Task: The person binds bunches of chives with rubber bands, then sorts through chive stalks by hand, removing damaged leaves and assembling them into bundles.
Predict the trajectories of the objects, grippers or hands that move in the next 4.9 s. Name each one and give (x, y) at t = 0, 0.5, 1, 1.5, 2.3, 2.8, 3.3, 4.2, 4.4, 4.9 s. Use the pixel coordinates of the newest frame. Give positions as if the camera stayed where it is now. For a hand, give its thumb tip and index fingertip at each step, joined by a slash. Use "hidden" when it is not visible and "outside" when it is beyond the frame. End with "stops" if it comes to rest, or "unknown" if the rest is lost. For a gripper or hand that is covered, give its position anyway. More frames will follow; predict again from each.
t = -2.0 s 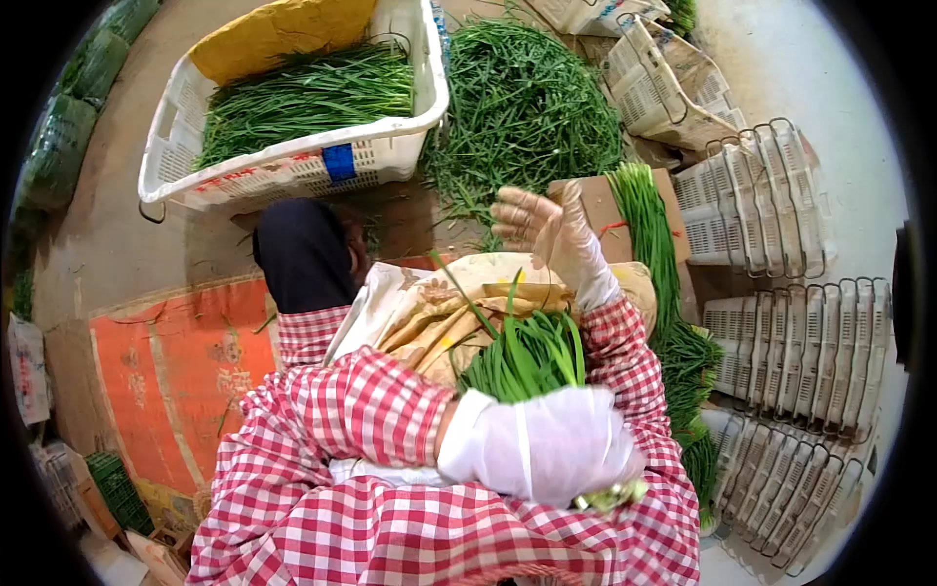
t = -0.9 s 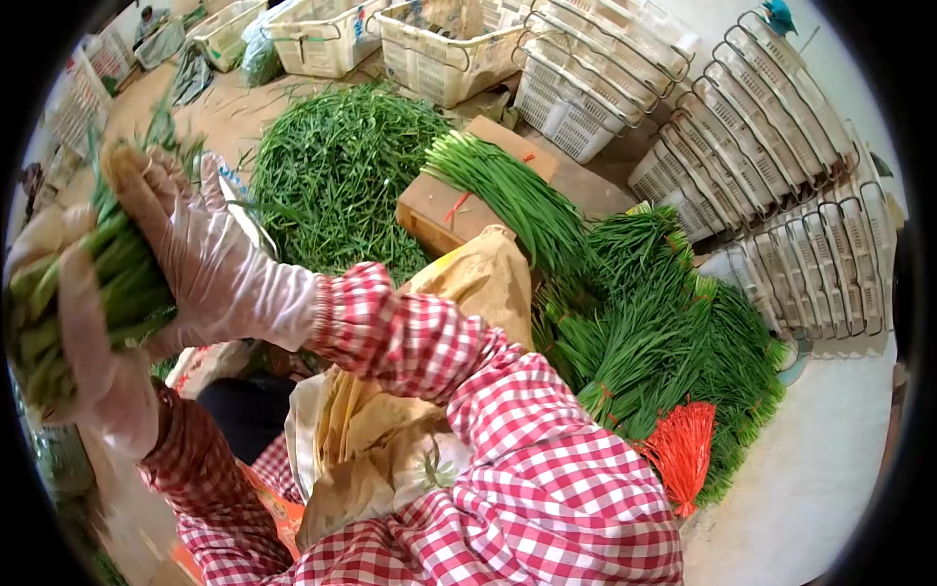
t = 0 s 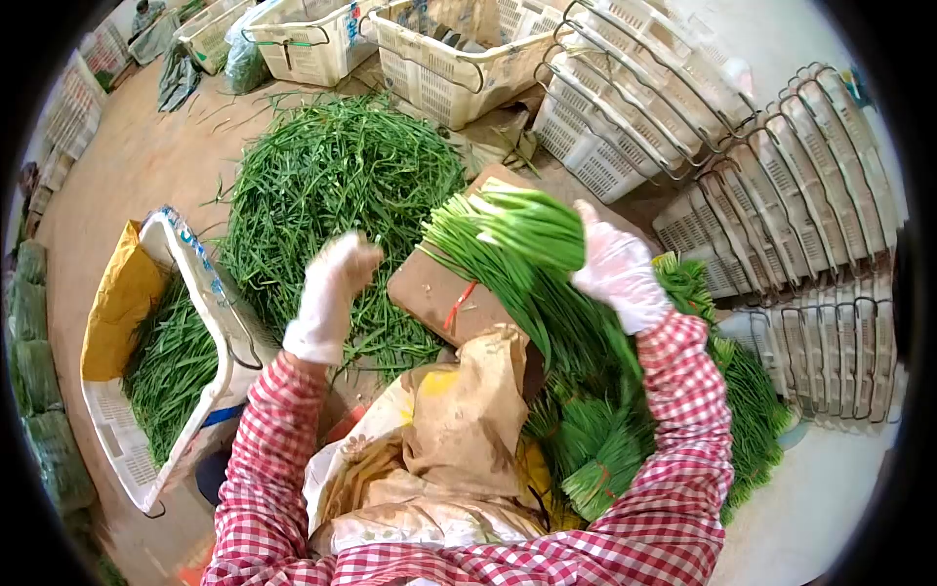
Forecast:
bundle of trimmed green chives: (564, 271) (513, 261) (527, 267) (526, 276) (495, 281) (495, 281) (495, 281) (498, 292) (508, 295) (506, 298)
red plastic tie: (460, 303) (460, 303) (460, 303) (536, 237) (494, 199) (500, 187) (496, 203) (488, 250) (491, 242) (490, 242)
left hand: (351, 240)/(364, 238) (459, 262)/(462, 248) (529, 226)/(531, 195) (527, 228)/(515, 220) (423, 259)/(434, 251) (464, 315)/(496, 303) (428, 332)/(454, 322) (487, 264)/(492, 271) (487, 250)/(494, 260) (490, 244)/(496, 256)
right hand: (584, 265)/(589, 198) (477, 280)/(522, 235) (483, 279)/(536, 240) (539, 222)/(557, 231) (488, 193)/(483, 201) (494, 187)/(492, 195) (490, 197)/(487, 204) (476, 235)/(479, 240) (487, 240)/(483, 242) (487, 246)/(482, 241)

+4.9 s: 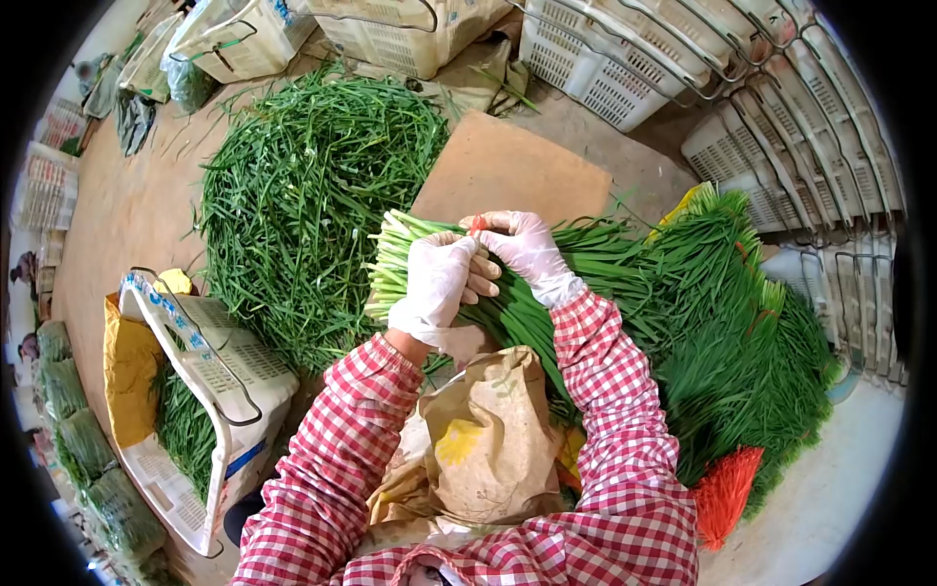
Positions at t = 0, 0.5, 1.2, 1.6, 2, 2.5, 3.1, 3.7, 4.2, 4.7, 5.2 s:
bundle of trimmed green chives: (515, 290) (515, 288) (551, 281) (509, 276) (493, 281) (548, 272) (484, 254) (510, 235) (514, 238) (598, 133) (516, 211)
red plastic tie: (477, 227) (478, 230) (462, 273) (481, 264) (488, 274) (467, 260) (449, 248) (459, 264) (448, 290) (366, 182) (431, 258)
left hand: (472, 237)/(484, 253) (475, 238)/(482, 256) (486, 260)/(463, 198) (441, 317)/(458, 207) (417, 321)/(409, 253) (477, 294)/(485, 268) (454, 213)/(441, 223) (446, 230)/(440, 238) (431, 244)/(446, 265) (383, 168)/(439, 155) (409, 205)/(427, 226)
right hand: (474, 234)/(467, 227) (477, 238)/(469, 224) (477, 233)/(479, 239) (514, 216)/(503, 221) (540, 240)/(528, 242) (495, 275)/(502, 272) (495, 199)/(500, 178) (469, 304)/(491, 309) (423, 346)/(443, 303) (444, 296)/(464, 238) (394, 310)/(406, 293)

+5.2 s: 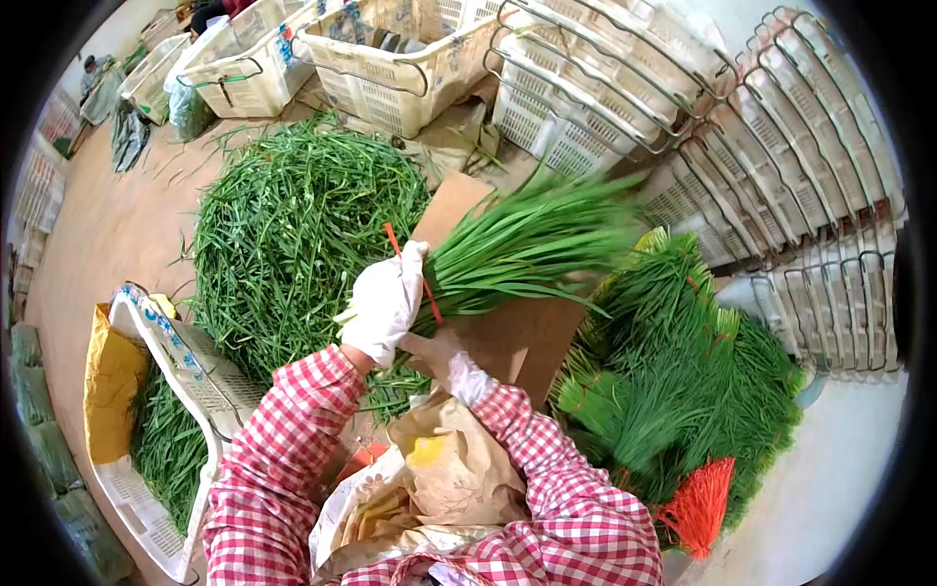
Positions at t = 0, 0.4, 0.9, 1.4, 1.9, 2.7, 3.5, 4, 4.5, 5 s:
bundle of trimmed green chives: (490, 256) (474, 271) (469, 272) (465, 262) (460, 268) (455, 266) (533, 232) (472, 258) (476, 268) (484, 271)
red plastic tie: (426, 290) (418, 318) (417, 320) (416, 318) (419, 314) (417, 309) (419, 326) (410, 304) (415, 294) (429, 329)
left hand: (413, 246)/(422, 265) (397, 264)/(399, 281) (393, 267)/(395, 273) (392, 262)/(395, 263) (405, 285)/(401, 268) (393, 282)/(394, 262) (409, 299)/(402, 277) (385, 274)/(393, 249) (424, 326)/(366, 252) (426, 333)/(404, 281)
right hand: (393, 333)/(399, 323) (459, 349)/(447, 344) (484, 289)/(504, 283) (474, 289)/(480, 284) (471, 301)/(478, 301) (465, 260)/(458, 271) (278, 136)/(282, 138) (417, 280)/(409, 268) (433, 274)/(424, 295) (448, 361)/(451, 371)

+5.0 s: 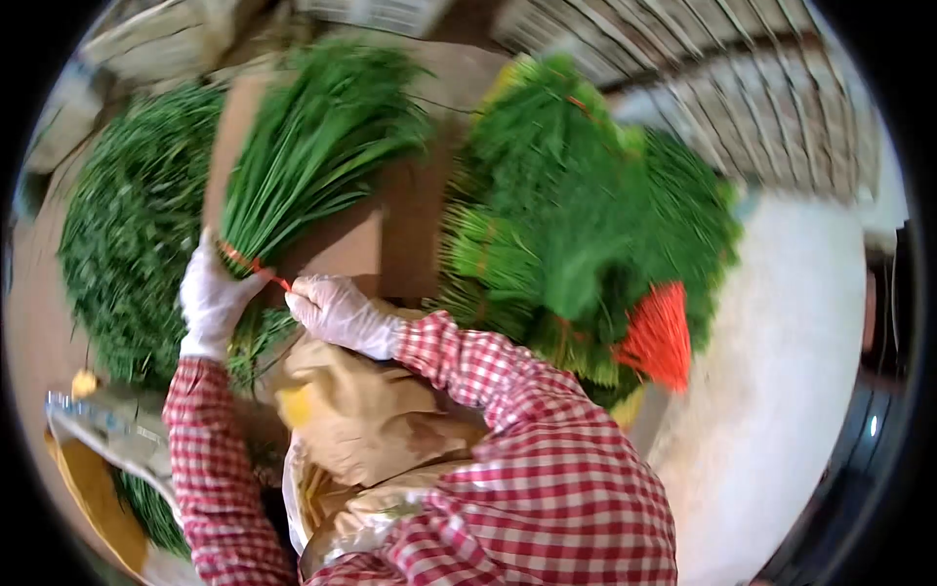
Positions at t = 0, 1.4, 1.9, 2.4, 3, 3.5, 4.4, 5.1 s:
bundle of trimmed green chives: (293, 168) (61, 333) (122, 503) (143, 576) (674, 266) (570, 248) (568, 275) (568, 275)
red plastic tie: (256, 267) (113, 471) (174, 568) outside (655, 293) (549, 264) (543, 294) (543, 294)
left hand: (260, 271)/(212, 227) (100, 498)/(115, 488) (174, 566)/(183, 550) outside/(189, 565) (578, 423)/(583, 342) (456, 428)/(407, 381) (133, 495)/(128, 478) (150, 505)/(145, 484)
right hand: (287, 296)/(299, 304) (529, 245)/(532, 245) (531, 250)/(530, 250) (501, 232)/(491, 225) (632, 363)/(604, 306) (532, 294)/(548, 299) (618, 365)/(625, 361) (508, 343)/(494, 351)

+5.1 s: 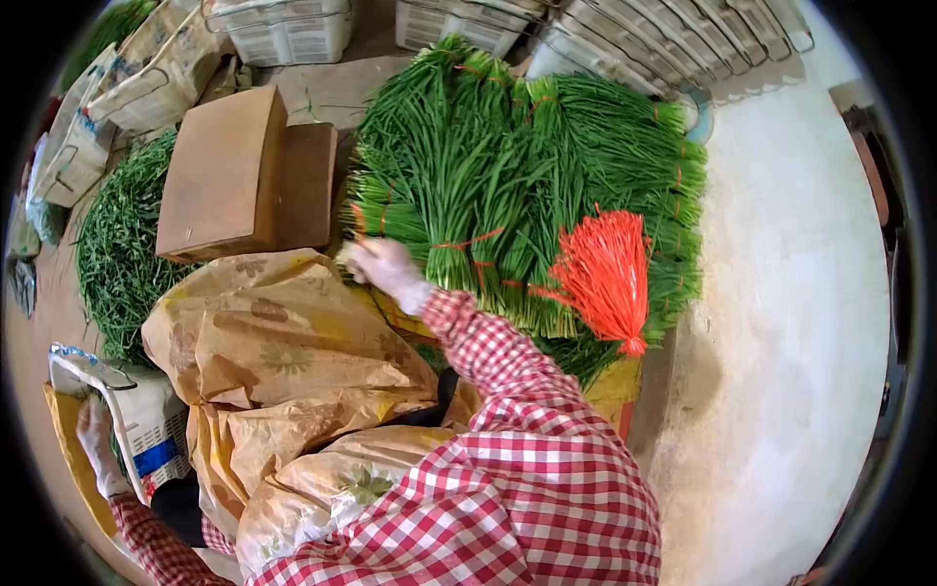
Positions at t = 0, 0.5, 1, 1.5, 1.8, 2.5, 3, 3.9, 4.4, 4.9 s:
bundle of trimmed green chives: (451, 198) (451, 198) (455, 209) (464, 224) (387, 188) hidden hidden hidden hidden hidden
red plastic tie: (466, 242) (466, 242) (448, 253) (456, 272) hidden hidden hidden hidden hidden hidden
red plastic tie: (359, 223) (208, 191) (101, 338) (98, 238) (182, 148) (194, 176) stops
white plastic crate with yellow liner: (124, 432) (124, 432) (124, 432) (124, 432) (124, 432) (124, 432) (124, 432) (113, 473) (114, 467) (118, 463)
handful of untrimmed green chives: hidden hidden hidden hidden hidden hidden hidden (146, 462) (139, 462) (125, 455)
left hand: (92, 403)/(97, 396) (219, 229)/(253, 240) (56, 329)/(68, 318) (96, 260)/(114, 271) (179, 150)/(182, 161) (113, 558)/(121, 551) outside/(189, 583) (156, 451)/(120, 420) (142, 441)/(130, 430) (131, 433)/(97, 420)
right hand: (348, 250)/(343, 264) (342, 151)/(349, 155) (422, 267)/(459, 262) (438, 282)/(470, 279) (356, 214)/(374, 200) (200, 207)/(204, 181) (77, 361)/(77, 339) (94, 396)/(88, 379) (96, 393)/(88, 371) (98, 393)/(89, 369)

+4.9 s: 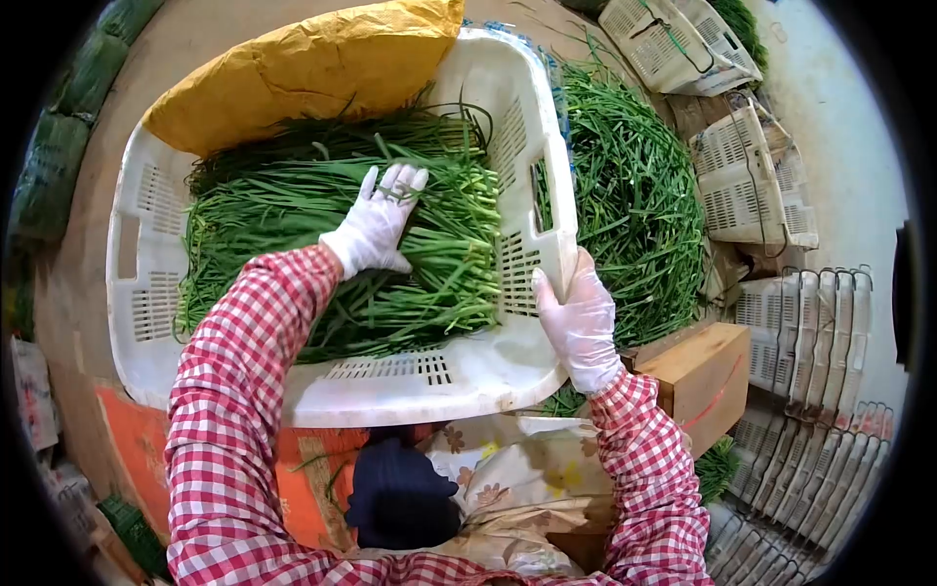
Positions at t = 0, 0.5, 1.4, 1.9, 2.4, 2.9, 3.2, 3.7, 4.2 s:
white plastic crate with yellow liner: (344, 234) (343, 228) (314, 231) stops
handful of untrimmed green chives: (359, 242) (358, 251) (320, 190) (352, 214) (355, 255) (368, 251) (367, 271) hidden outside
left hand: (408, 264)/(419, 172) (403, 285)/(412, 237) (319, 201)/(328, 167) (378, 260)/(339, 195) (308, 183)/(312, 171) (377, 189)/(397, 181) (373, 209)/(403, 225) (135, 304)/(146, 255) unknown
right hand: (539, 278)/(574, 250) (538, 276)/(571, 251) (438, 310)/(500, 220) (404, 154)/(394, 166) (402, 185)/(402, 172) (384, 194)/(417, 132) (390, 200)/(404, 165) unknown

